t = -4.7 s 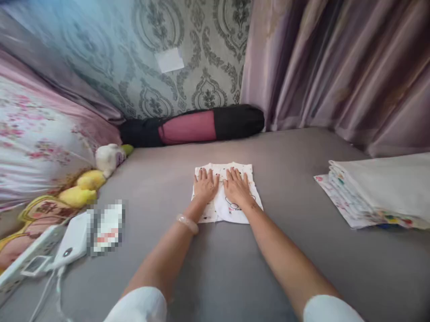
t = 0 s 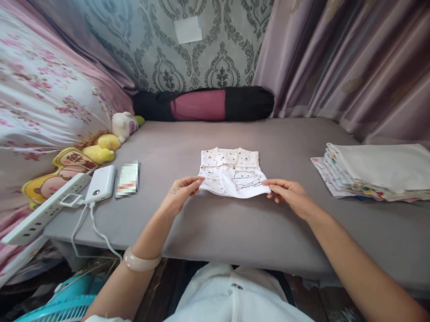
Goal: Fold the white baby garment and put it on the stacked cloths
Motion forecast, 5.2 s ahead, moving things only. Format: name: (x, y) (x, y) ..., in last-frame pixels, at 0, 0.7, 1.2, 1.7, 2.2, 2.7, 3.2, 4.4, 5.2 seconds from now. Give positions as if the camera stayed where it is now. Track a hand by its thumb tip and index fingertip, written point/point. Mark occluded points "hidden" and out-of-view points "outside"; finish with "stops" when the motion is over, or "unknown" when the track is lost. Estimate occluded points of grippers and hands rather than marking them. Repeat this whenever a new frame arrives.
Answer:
white patterned baby garment: (232, 174) (233, 159) stops
left hand: (205, 182)/(204, 180) (206, 160)/(205, 155) (208, 153)/(208, 151) (215, 155)/(205, 151) (215, 157)/(204, 152) (225, 158)/(226, 152) (227, 159)/(226, 154) (212, 156)/(208, 151) unknown
right hand: (268, 187)/(262, 185) (257, 182)/(258, 159) (252, 170)/(252, 154) (250, 168)/(255, 153) (251, 168)/(252, 157) (231, 158)/(229, 150) (230, 161)/(229, 153) (248, 157)/(256, 149) (231, 162)/(228, 154)

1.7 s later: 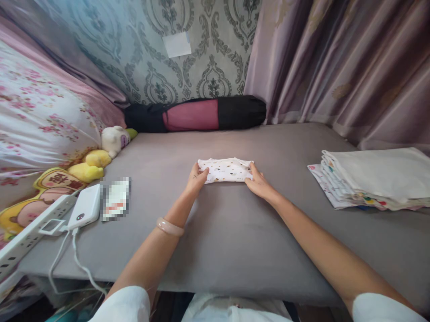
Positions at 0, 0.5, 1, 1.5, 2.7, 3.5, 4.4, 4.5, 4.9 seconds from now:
left hand: (208, 168)/(199, 163) (209, 170)/(198, 164) (219, 170)/(220, 163) (222, 171)/(221, 164) (206, 169)/(202, 163) unknown
right hand: (246, 180)/(250, 163) (247, 179)/(247, 167) (226, 170)/(223, 161) (225, 172)/(223, 164) (243, 167)/(251, 159) (226, 173)/(222, 165) (229, 170)/(231, 160) stops

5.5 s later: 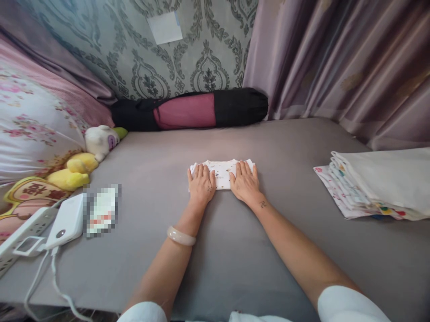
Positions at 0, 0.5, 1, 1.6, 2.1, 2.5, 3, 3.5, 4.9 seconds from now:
left hand: (213, 173)/(205, 165) (208, 173)/(203, 165) (205, 174)/(200, 166) (198, 171)/(194, 165) (173, 169)/(177, 167) (171, 170)/(175, 170) stops
right hand: (232, 173)/(238, 162) (234, 173)/(241, 163) (238, 172)/(244, 162) (244, 170)/(250, 160) (237, 172)/(243, 162) (224, 172)/(228, 162) (214, 172)/(218, 162) (210, 175)/(214, 164) (190, 176)/(196, 163)

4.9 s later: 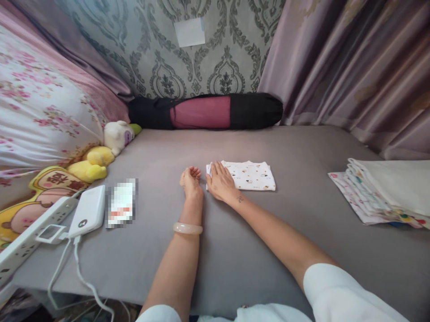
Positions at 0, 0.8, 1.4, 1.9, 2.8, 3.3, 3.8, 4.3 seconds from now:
white patterned baby garment: (241, 176) (241, 176) (241, 176) (240, 176) (243, 173) (250, 159) (246, 182) (244, 182)
left hand: (190, 169)/(192, 169) (202, 163)/(205, 164) (225, 175)/(225, 172) (217, 168)/(217, 163) (218, 162)/(220, 157) (214, 153)/(219, 152) (212, 187)/(219, 185) (211, 194)/(218, 190)
right hand: (207, 175)/(212, 163) (219, 170)/(221, 159) (246, 170)/(247, 164) (259, 165)/(258, 164) (268, 165)/(266, 167) (281, 155)/(279, 154) (282, 190)/(275, 189) (285, 193)/(273, 192)

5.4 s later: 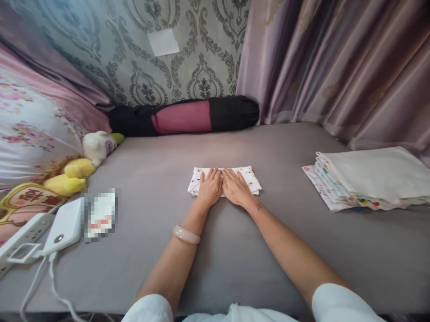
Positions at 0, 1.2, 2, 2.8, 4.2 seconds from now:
left hand: (221, 179)/(220, 171) (216, 178)/(211, 171) (209, 177)/(202, 169) (205, 177)/(196, 170) (171, 177)/(174, 174)
right hand: (225, 182)/(222, 171) (229, 180)/(231, 170) (236, 178)/(240, 167) (244, 176)/(250, 167) (228, 177)/(230, 168)

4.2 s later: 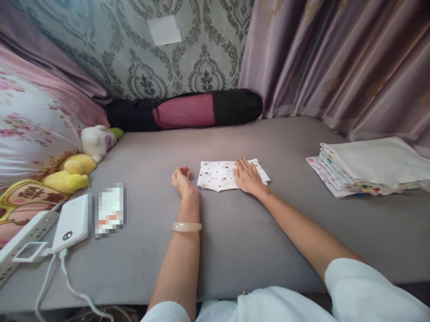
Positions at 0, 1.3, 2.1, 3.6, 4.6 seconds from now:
right hand: (235, 170)/(237, 161) (215, 173)/(217, 163) (203, 176)/(209, 164) (210, 172)/(212, 162) (223, 170)/(230, 162)

